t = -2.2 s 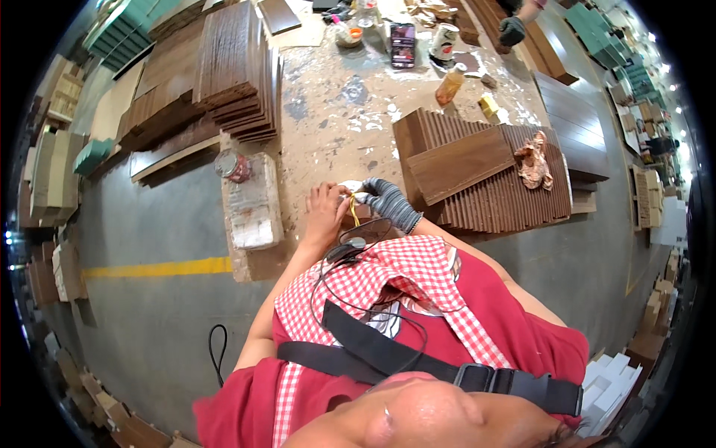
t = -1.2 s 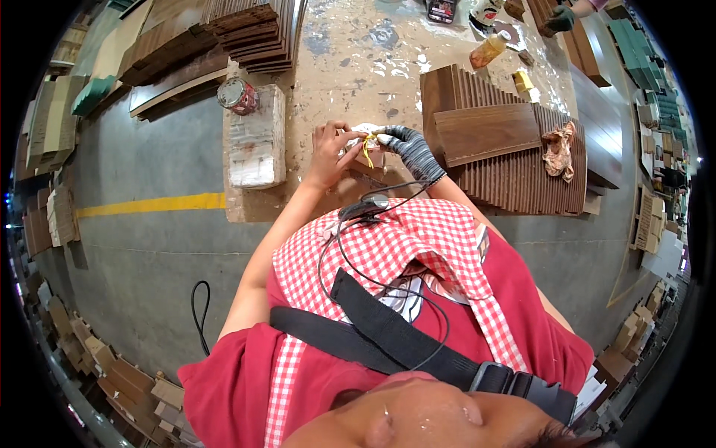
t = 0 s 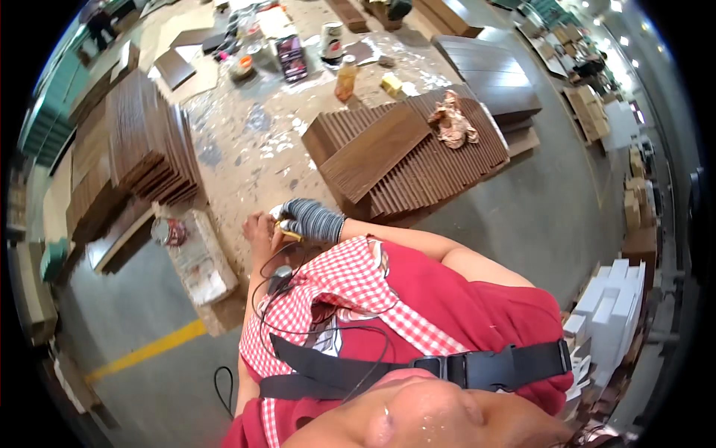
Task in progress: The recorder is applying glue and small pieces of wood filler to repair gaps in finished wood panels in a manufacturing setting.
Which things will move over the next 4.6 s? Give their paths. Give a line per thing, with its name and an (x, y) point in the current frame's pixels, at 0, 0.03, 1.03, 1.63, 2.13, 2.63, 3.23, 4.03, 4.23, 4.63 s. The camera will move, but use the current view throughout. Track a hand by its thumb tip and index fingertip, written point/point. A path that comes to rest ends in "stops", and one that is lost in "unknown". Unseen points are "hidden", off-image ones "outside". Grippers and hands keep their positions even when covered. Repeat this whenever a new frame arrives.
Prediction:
yellow rubber band: (284, 231) (285, 230) (282, 231) (286, 229) (283, 239) (280, 237) (284, 231) (277, 229) (279, 231) (275, 242)
left hand: (279, 229)/(272, 219) (279, 228)/(273, 219) (278, 232)/(275, 224) (279, 234)/(273, 226) (279, 240)/(271, 233) (277, 243)/(270, 240) (275, 236)/(271, 230) (271, 235)/(265, 232) (269, 238)/(266, 236) (270, 246)/(265, 242)
right hand: (283, 226)/(280, 217) (284, 225)/(282, 216) (286, 224)/(289, 217) (284, 236)/(279, 224) (280, 238)/(281, 228) (286, 238)/(282, 231) (287, 228)/(288, 222) (278, 236)/(282, 224) stops

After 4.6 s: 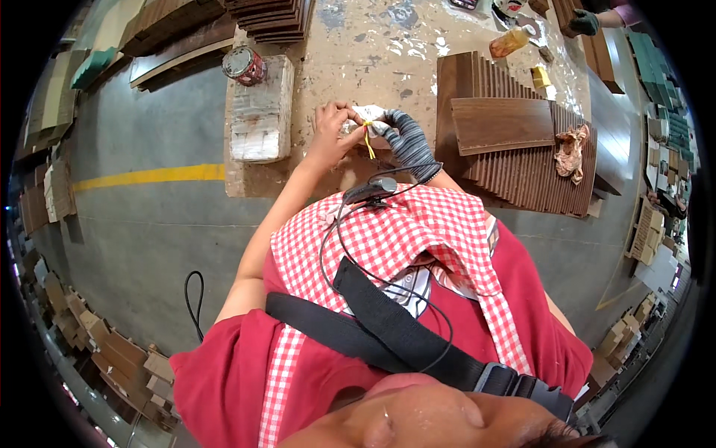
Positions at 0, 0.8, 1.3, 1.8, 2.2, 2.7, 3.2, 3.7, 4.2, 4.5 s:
yellow rubber band: (367, 131) (369, 130) (379, 123) (377, 129) (383, 125) (375, 130) (365, 131) (370, 127) stops
left hand: (362, 131)/(358, 124) (367, 126)/(363, 120) (372, 127)/(369, 120) (371, 129)/(370, 123) (374, 125)/(376, 118) (372, 127)/(369, 119) (365, 129)/(364, 122) (363, 132)/(360, 124) (365, 134)/(365, 122) (369, 132)/(366, 120)
right hand: (376, 128)/(380, 119) (379, 122)/(381, 117) (388, 118)/(389, 118) (385, 119)/(390, 119) (385, 119)/(390, 117) (383, 121)/(386, 118) stops

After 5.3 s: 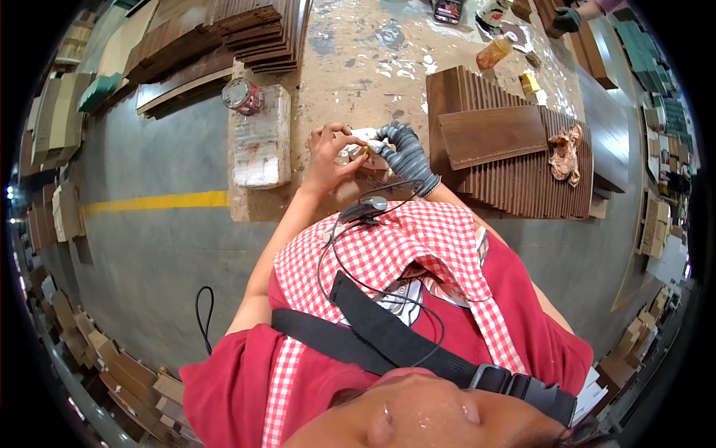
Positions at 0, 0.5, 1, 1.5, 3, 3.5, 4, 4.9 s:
yellow rubber band: (367, 150) (373, 153) (373, 150) (376, 143) hidden (382, 136) (379, 139) (375, 141)
left hand: (359, 158)/(359, 145) (364, 162)/(362, 154) (363, 161)/(364, 152) (365, 154)/(366, 143) (382, 144)/(380, 139) (379, 142)/(376, 137) (373, 147)/(371, 141) (369, 149)/(367, 142)
right hand: (375, 146)/(378, 138) (381, 150)/(384, 144) (382, 147)/(384, 142) (386, 141)/(386, 139) (391, 136)/(392, 132) (390, 134)/(389, 131) (387, 135)/(386, 130) (382, 139)/(381, 137)

